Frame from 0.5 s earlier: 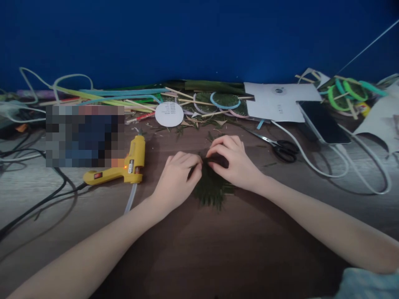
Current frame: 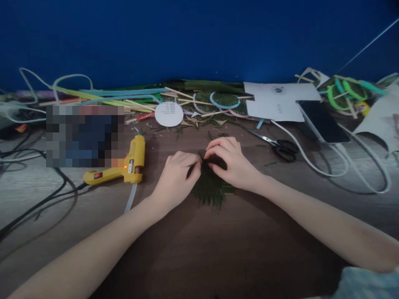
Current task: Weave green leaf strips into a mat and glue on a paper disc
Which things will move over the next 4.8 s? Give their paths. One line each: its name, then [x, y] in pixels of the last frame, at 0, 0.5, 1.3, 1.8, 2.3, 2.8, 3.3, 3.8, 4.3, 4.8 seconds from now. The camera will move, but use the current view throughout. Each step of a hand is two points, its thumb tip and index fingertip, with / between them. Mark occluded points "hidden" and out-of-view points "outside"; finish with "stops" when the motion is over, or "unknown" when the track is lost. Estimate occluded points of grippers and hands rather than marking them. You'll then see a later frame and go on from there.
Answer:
right hand: [212, 163]/[208, 161] [216, 164]/[209, 164] [212, 165]/[208, 161] [213, 166]/[207, 168] [220, 163]/[215, 165] [223, 149]/[224, 145] [215, 163]/[214, 166] [217, 163]/[214, 167] [214, 162]/[213, 164] [225, 155]/[223, 157]

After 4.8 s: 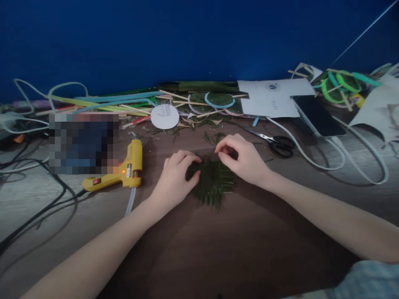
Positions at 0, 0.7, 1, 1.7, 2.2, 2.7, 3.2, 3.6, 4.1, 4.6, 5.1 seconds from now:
left hand: [195, 171]/[199, 165] [194, 171]/[199, 166] [195, 171]/[200, 166] [197, 171]/[200, 166] [197, 172]/[203, 164] [193, 171]/[202, 162] [190, 170]/[200, 163] [197, 166]/[204, 163] [206, 165]/[205, 168] [201, 158]/[203, 170] [201, 155]/[202, 169]
right hand: [222, 154]/[220, 157] [218, 164]/[228, 164] [218, 165]/[229, 164] [217, 163]/[226, 162] [217, 162]/[226, 162] [217, 163]/[226, 163] [216, 163]/[226, 163] [216, 163]/[227, 162] [208, 156]/[215, 162] [217, 158]/[212, 156] [210, 161]/[213, 162]

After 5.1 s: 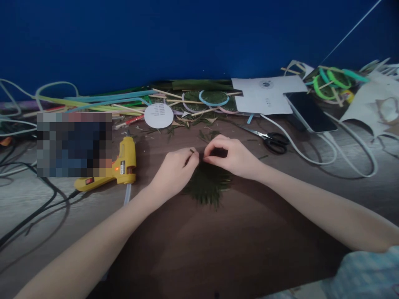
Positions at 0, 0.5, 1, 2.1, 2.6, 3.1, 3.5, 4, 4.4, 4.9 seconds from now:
left hand: [195, 154]/[196, 168] [196, 153]/[201, 160] [197, 159]/[203, 163] [192, 164]/[199, 158] [192, 161]/[197, 158] [201, 160]/[200, 162] [196, 160]/[198, 164] stops
right hand: [205, 159]/[208, 160] [205, 161]/[210, 155] [207, 158]/[207, 156] [218, 157]/[209, 156] [208, 159]/[210, 157] [212, 146]/[202, 150] [208, 164]/[207, 164] [208, 165]/[206, 166] [208, 165]/[207, 164] [212, 157]/[210, 159]

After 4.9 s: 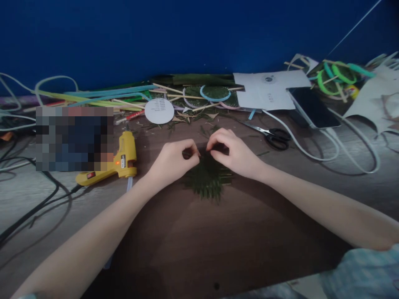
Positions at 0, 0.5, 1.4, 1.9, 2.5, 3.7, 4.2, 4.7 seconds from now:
left hand: [195, 157]/[198, 160] [199, 150]/[200, 162] [197, 156]/[203, 156] [207, 156]/[202, 162] [199, 157]/[202, 162] [198, 158]/[199, 164] [198, 158]/[199, 164] [204, 153]/[206, 160]
right hand: [213, 152]/[211, 154] [216, 153]/[212, 155] [212, 154]/[224, 158] [209, 146]/[211, 161] [211, 162]/[211, 158] [213, 157]/[213, 158] [211, 155]/[213, 158] [215, 155]/[211, 161]

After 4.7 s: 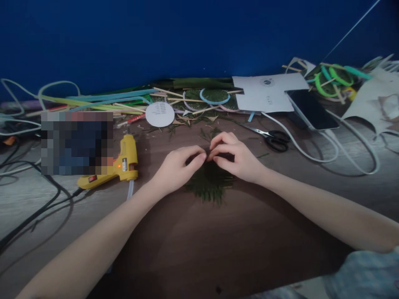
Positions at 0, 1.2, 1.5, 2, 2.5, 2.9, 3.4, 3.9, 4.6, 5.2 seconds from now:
left hand: [204, 156]/[206, 162] [201, 163]/[205, 161] [203, 165]/[204, 159] [202, 164]/[207, 159] [203, 167]/[206, 161] [207, 161]/[207, 163] [202, 158]/[207, 160] [199, 159]/[205, 162] stops
right hand: [215, 157]/[211, 164] [213, 157]/[215, 153] [216, 159]/[217, 156] [215, 160]/[217, 157] [218, 152]/[219, 147] [214, 151]/[209, 146] [214, 162]/[215, 154] [213, 161]/[212, 156] stops

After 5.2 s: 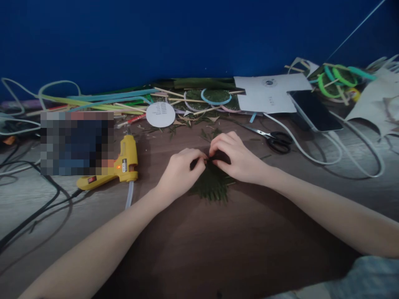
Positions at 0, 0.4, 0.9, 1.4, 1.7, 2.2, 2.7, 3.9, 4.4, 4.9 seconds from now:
left hand: [200, 161]/[207, 165] [201, 160]/[207, 163] [201, 164]/[211, 161] [199, 163]/[206, 161] [199, 163]/[206, 160] [198, 162]/[205, 161] [197, 160]/[206, 161] [200, 164]/[208, 166] [209, 162]/[207, 165] [203, 162]/[209, 162]
right hand: [216, 161]/[214, 160] [215, 160]/[217, 163] [215, 148]/[222, 154] [218, 157]/[220, 154] [215, 160]/[216, 160] [212, 160]/[215, 161] [214, 157]/[213, 156] [220, 155]/[229, 155] [210, 156]/[213, 163] [220, 158]/[218, 157]

